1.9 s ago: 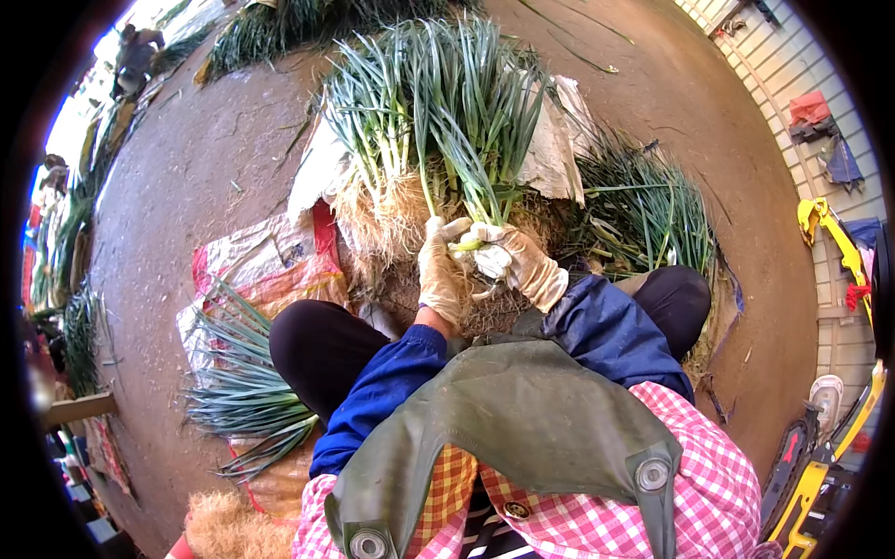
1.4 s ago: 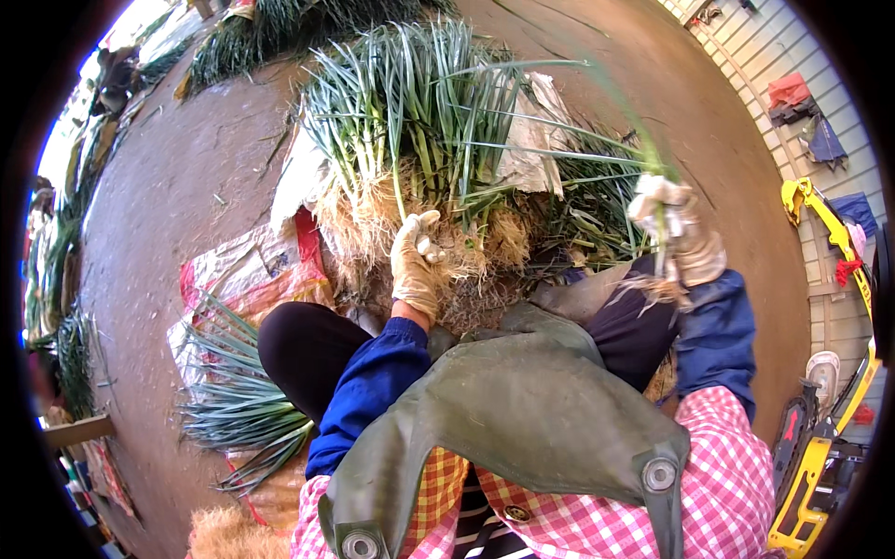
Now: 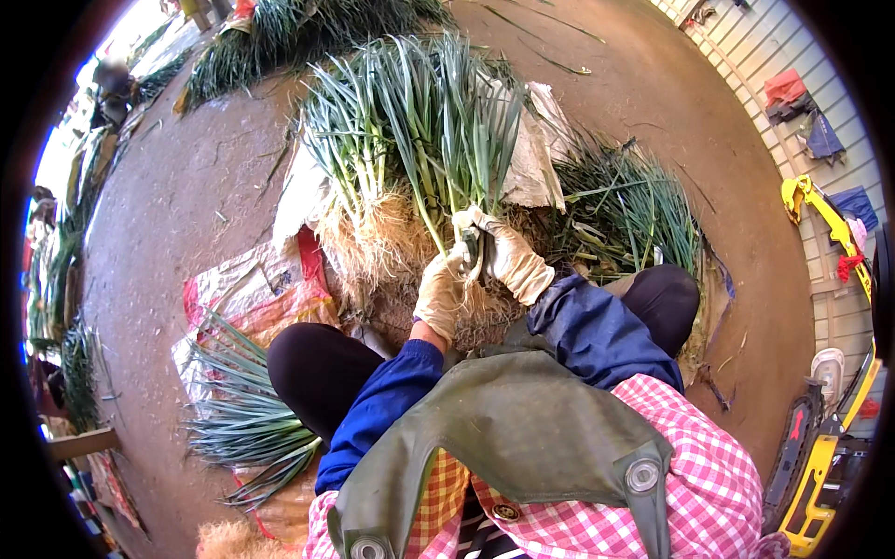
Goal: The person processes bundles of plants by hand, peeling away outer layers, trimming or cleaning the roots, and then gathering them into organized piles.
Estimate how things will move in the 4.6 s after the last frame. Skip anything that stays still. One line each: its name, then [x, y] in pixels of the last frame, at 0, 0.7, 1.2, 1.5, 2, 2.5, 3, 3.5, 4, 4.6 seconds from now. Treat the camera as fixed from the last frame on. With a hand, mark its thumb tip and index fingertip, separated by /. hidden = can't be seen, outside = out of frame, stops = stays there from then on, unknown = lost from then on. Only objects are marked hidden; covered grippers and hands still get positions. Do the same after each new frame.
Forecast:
bunch of green onions: [445, 210] [429, 213] [620, 343] [624, 341] [472, 210] [448, 197] [449, 188] [442, 181] [435, 179] [437, 175]
peeled onion leaves: hidden hidden hidden [644, 347] [680, 158] hidden hidden hidden hidden hidden
left hand: [454, 248]/[462, 245] [447, 252]/[459, 245] [630, 389]/[628, 391] [620, 386]/[624, 387] [471, 244]/[491, 246] [441, 226]/[470, 226] [451, 225]/[461, 227] [442, 218]/[450, 218] [439, 219]/[444, 215] [418, 207]/[462, 221]
right hand: [475, 204]/[465, 215] [478, 169]/[472, 181] [634, 333]/[640, 333] [635, 368]/[629, 371] [693, 213]/[688, 211] [480, 191]/[486, 206] [451, 184]/[462, 189] [457, 197]/[458, 210] [442, 216]/[443, 214] [437, 232]/[449, 220]

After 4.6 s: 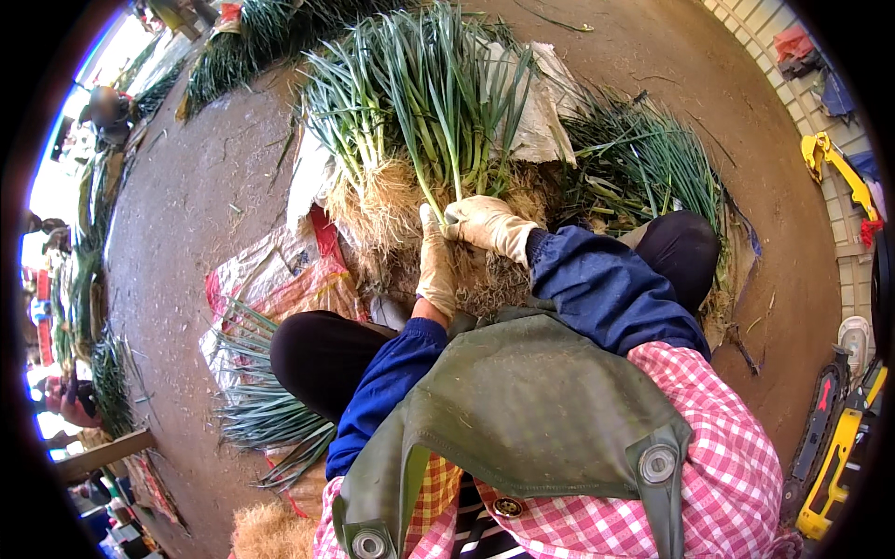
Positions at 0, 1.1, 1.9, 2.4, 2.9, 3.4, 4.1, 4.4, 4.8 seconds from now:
bunch of green onions: [442, 175] [394, 202] [420, 207] [419, 208] [429, 196] [417, 199] [418, 193] [431, 193] [417, 195]
left hand: [423, 206]/[466, 221] [434, 226]/[447, 222] [439, 235]/[443, 227] [435, 236]/[439, 228] [457, 224]/[457, 210] [436, 226]/[436, 217] [454, 227]/[455, 227] [452, 225]/[463, 220] [424, 226]/[432, 216]
right hand: [441, 231]/[453, 220] [486, 170]/[487, 177] [451, 292]/[453, 294] [469, 211]/[469, 208] [461, 197]/[467, 203] [493, 327]/[491, 325] [438, 188]/[440, 192] [467, 175]/[460, 191] [438, 268]/[443, 281]

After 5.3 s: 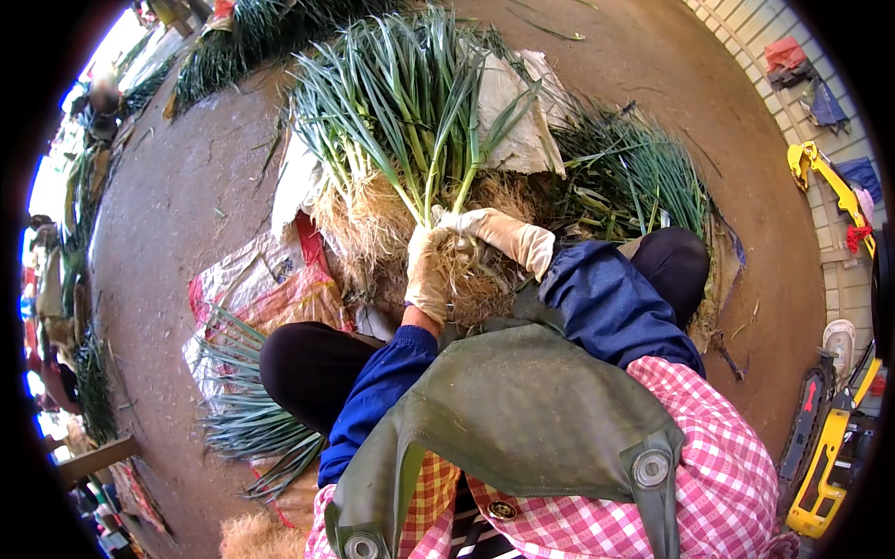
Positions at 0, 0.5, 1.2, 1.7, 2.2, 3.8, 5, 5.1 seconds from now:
bunch of green onions: [428, 193] [439, 196] [449, 202] [451, 203] [437, 200] [412, 164] [416, 189] [425, 189]
left hand: [445, 227]/[444, 211] [447, 231]/[456, 227] [482, 239]/[488, 237] [472, 234]/[483, 241] [434, 227]/[462, 230] [410, 196]/[433, 186] [439, 221]/[447, 215] [445, 221]/[452, 215]
right hand: [447, 217]/[449, 237] [492, 168]/[468, 186] [463, 150]/[447, 163] [471, 159]/[482, 161] [488, 254]/[478, 252] [651, 204]/[654, 199] [447, 199]/[454, 209] [448, 207]/[448, 218]

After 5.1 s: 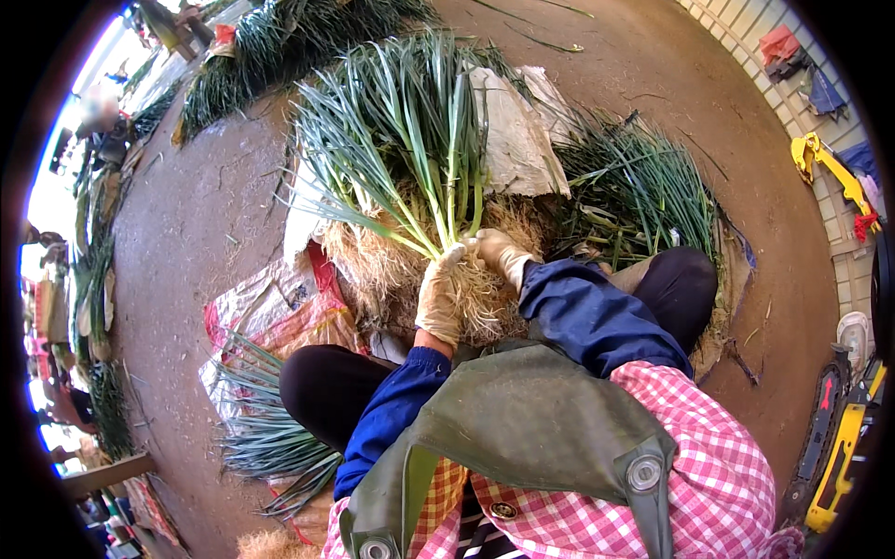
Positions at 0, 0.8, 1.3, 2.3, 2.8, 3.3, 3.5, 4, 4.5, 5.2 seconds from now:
bunch of green onions: [434, 217] [437, 228] [432, 229] [405, 213] [415, 216] [436, 228] [429, 232] [426, 233] [415, 237] [419, 238]
left hand: [454, 249]/[460, 243] [467, 261]/[467, 257] [453, 252]/[466, 246] [421, 237]/[434, 231] [451, 240]/[457, 236] [471, 250]/[475, 245] [463, 254]/[466, 244] [457, 253]/[462, 243] [444, 257]/[451, 246] [452, 254]/[459, 245]
right hand: [457, 232]/[458, 243] [501, 174]/[492, 194] [451, 198]/[430, 218] [508, 226]/[516, 236] [501, 192]/[508, 197] [477, 174]/[477, 188] [489, 178]/[484, 188] [472, 183]/[475, 188] [485, 192]/[501, 197] [473, 208]/[485, 212]

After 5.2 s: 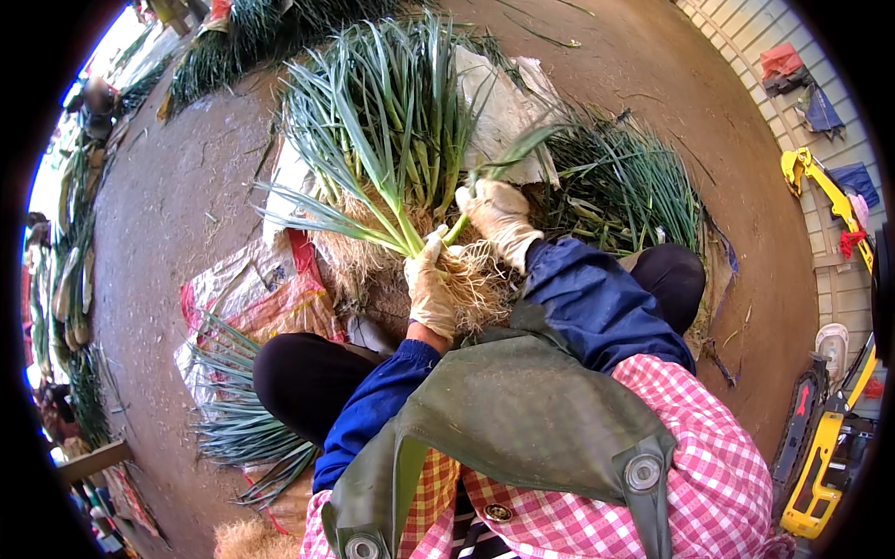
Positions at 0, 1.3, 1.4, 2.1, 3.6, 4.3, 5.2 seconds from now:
bunch of green onions: [403, 221] [406, 215] [406, 215] [414, 221] [390, 211] [384, 217] [413, 217]
small thin green onion: hidden hidden hidden hidden [489, 174] [633, 196] [633, 196]
left hand: [436, 238]/[443, 229] [433, 227]/[442, 227] [431, 231]/[443, 229] [446, 243]/[451, 247] [422, 231]/[433, 219] [424, 235]/[433, 225] [450, 242]/[455, 239]
right hand: [459, 192]/[472, 197] [647, 184]/[651, 171] [521, 209]/[508, 209] [460, 279]/[465, 272] [482, 194]/[486, 204] [552, 176]/[542, 181] [451, 186]/[461, 209]

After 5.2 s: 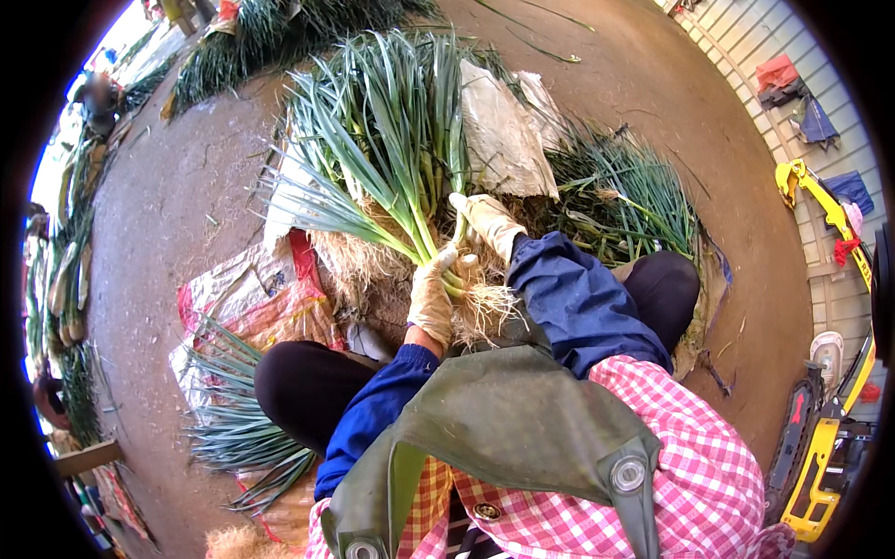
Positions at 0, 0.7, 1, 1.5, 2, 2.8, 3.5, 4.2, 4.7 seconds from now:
bunch of green onions: [417, 226] [413, 231] [413, 229] [421, 232] [421, 234] [416, 234] [420, 233] [134, 34] [358, 168]
small clump of green onions: hidden hidden hidden hidden hidden hidden hidden [413, 178] [478, 160]
left hand: [454, 251]/[458, 248] [441, 251]/[447, 245] [442, 252]/[442, 242] [457, 258]/[443, 240] [460, 263]/[449, 250] [445, 257]/[456, 248] [456, 264]/[465, 253] [260, 240]/[245, 194] [399, 214]/[388, 186]
right hand: [454, 197]/[463, 220] [455, 226]/[450, 227] [470, 340]/[457, 333] [449, 226]/[456, 240] [450, 238]/[460, 239] [462, 194]/[444, 208] [572, 159]/[549, 162] [414, 213]/[427, 211] [497, 202]/[491, 203]

